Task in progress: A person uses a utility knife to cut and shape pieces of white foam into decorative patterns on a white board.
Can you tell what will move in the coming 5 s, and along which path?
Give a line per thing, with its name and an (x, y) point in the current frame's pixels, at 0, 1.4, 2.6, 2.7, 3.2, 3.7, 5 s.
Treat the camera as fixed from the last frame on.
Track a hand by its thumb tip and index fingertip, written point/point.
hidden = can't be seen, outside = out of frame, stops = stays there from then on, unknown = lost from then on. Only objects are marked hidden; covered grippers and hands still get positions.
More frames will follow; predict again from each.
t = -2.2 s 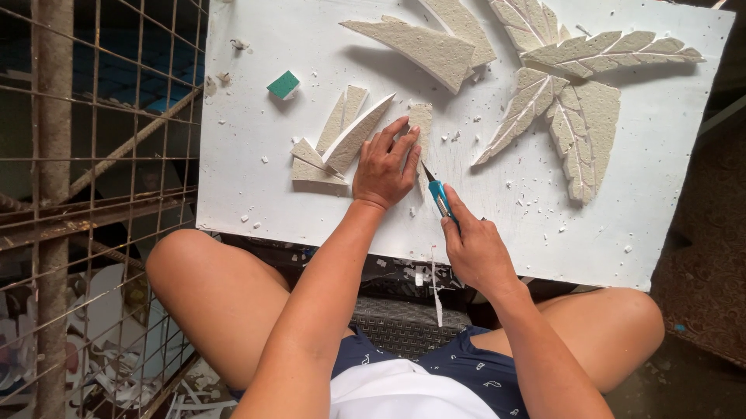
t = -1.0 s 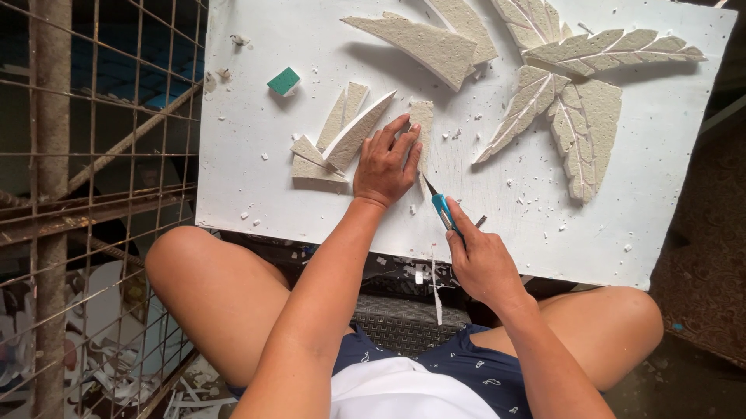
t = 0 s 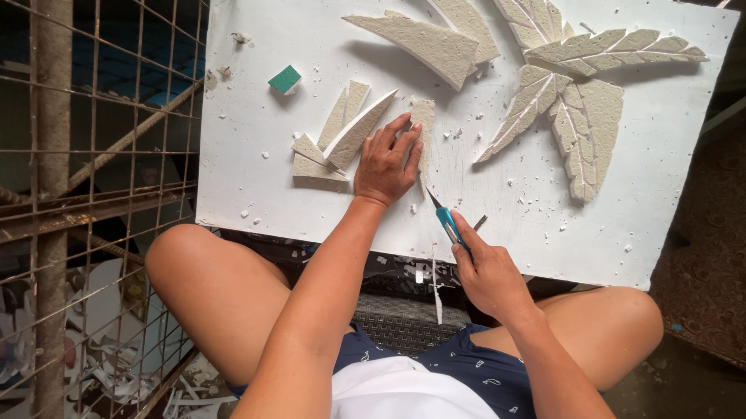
blue utility knife: (448, 222) (435, 144) (436, 167) (436, 171) (439, 189) (445, 209) (437, 161)
left hand: (421, 142)/(420, 129) (416, 142)/(428, 118) (416, 140)/(419, 115) stops
right hand: (459, 250)/(451, 214) (439, 165)/(443, 134) (443, 187)/(441, 158) (443, 190)/(441, 161) (448, 211)/(444, 181) (455, 230)/(449, 199) (439, 179)/(443, 154)

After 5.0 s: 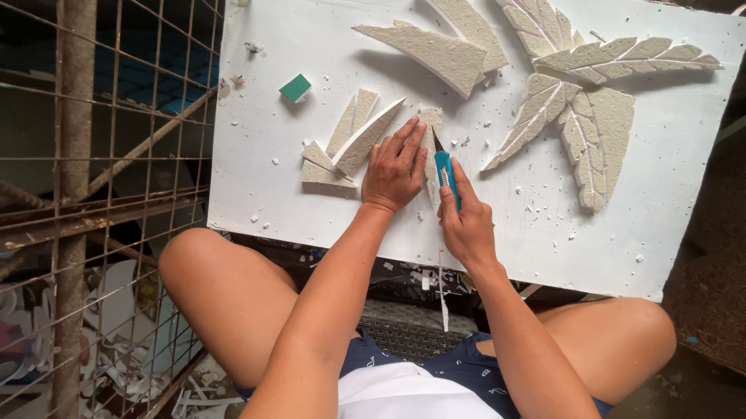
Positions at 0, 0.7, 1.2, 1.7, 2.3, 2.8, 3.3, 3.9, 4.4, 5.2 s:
blue utility knife: (444, 170) (440, 169) (458, 161) (467, 203) (453, 223) (449, 227) (454, 224) (451, 224) (452, 167) (476, 257)
thin foam sliver: hidden hidden (460, 121) (508, 157) stops
right hand: (446, 188)/(451, 163) (445, 180)/(445, 161) (455, 176)/(463, 152) (467, 215)/(469, 197) (453, 234)/(454, 215) (458, 234)/(451, 218) (459, 234)/(457, 218) (459, 236)/(453, 220) (426, 182)/(447, 173) (456, 276)/(467, 268)

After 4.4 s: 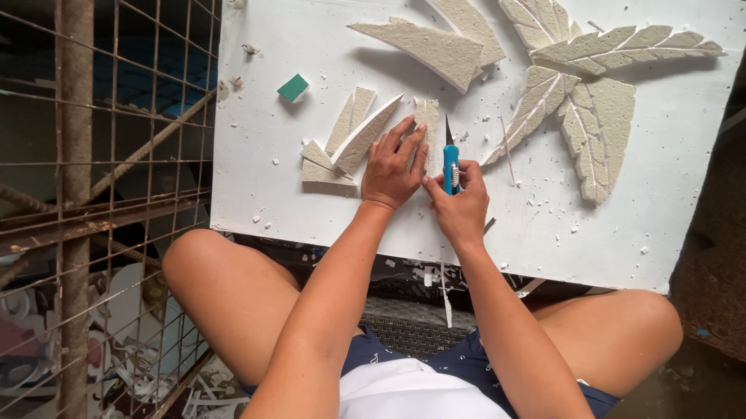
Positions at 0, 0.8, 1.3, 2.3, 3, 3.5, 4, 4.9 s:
blue utility knife: (451, 163) (477, 252) (460, 189) (555, 198) (523, 147) (543, 123) (468, 180) (449, 173)
thin foam sliver: (508, 151) (508, 151) (508, 151) (524, 189) (511, 244) stops
left hand: (426, 145)/(427, 127) (425, 145)/(428, 125) (422, 151)/(427, 127) (415, 167)/(414, 144) (434, 162)/(420, 143) (442, 169)/(425, 149) (433, 170)/(432, 141) (434, 169)/(437, 142)
right hand: (425, 179)/(446, 169) (458, 272)/(469, 264) (424, 209)/(453, 199) (519, 213)/(542, 207) (507, 166)/(520, 157) (503, 128)/(539, 133) (462, 197)/(473, 168) (446, 190)/(453, 159)

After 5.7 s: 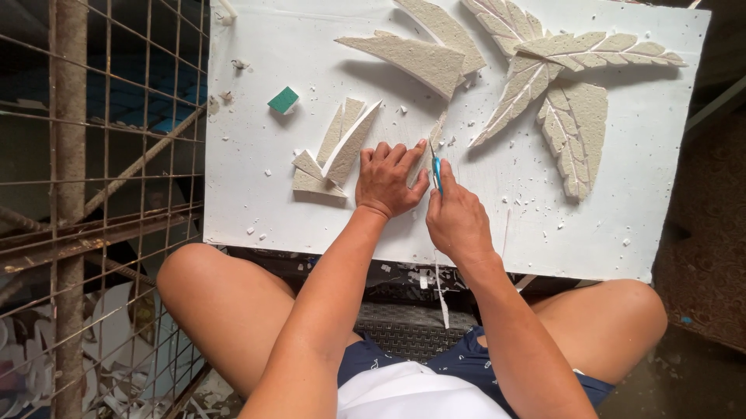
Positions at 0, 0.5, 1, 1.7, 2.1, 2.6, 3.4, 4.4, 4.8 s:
blue utility knife: (437, 173) (450, 178) (441, 178) (436, 169) (442, 173) (434, 177) (447, 170) (469, 183) (457, 167)
right hand: (438, 192)/(443, 164) (448, 200)/(455, 164) (443, 197)/(444, 163) (442, 190)/(443, 157) (446, 199)/(445, 160) (438, 201)/(439, 163) (441, 198)/(453, 159) (458, 194)/(473, 174) (459, 193)/(464, 155)

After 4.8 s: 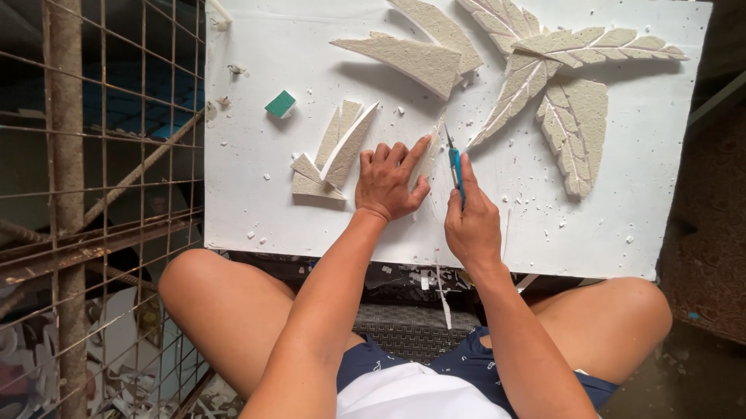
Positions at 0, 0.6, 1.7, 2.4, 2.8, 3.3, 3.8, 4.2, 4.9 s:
blue utility knife: (456, 169) (448, 189) (425, 187) (423, 191) (428, 198) (427, 190) (427, 189) stops
left hand: (421, 179)/(430, 141) (420, 172)/(418, 146) (413, 165)/(407, 167) stops
right hand: (458, 195)/(463, 156) (450, 216)/(456, 177) (435, 221)/(428, 180) (434, 226)/(429, 185) (440, 231)/(434, 187) (438, 222)/(432, 180) (438, 220)/(430, 179) (436, 219)/(430, 177) (433, 215)/(429, 176)

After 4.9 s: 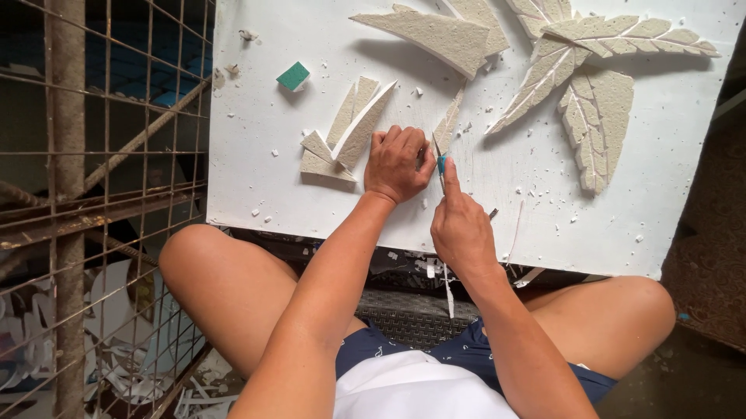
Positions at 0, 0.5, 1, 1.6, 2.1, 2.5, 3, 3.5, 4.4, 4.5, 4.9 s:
blue utility knife: (441, 170) (439, 165) (443, 169) (441, 176) (454, 192) (444, 189) (447, 191) (449, 191) (453, 190) (465, 181) (440, 115)
right hand: (448, 203)/(446, 162) (449, 200)/(445, 157) (448, 200)/(449, 155) (448, 210)/(447, 165) (458, 224)/(461, 181) (451, 219)/(453, 177) (450, 217)/(453, 177) (451, 216)/(453, 176) (458, 209)/(457, 173) (455, 196)/(464, 169) (428, 143)/(441, 132)

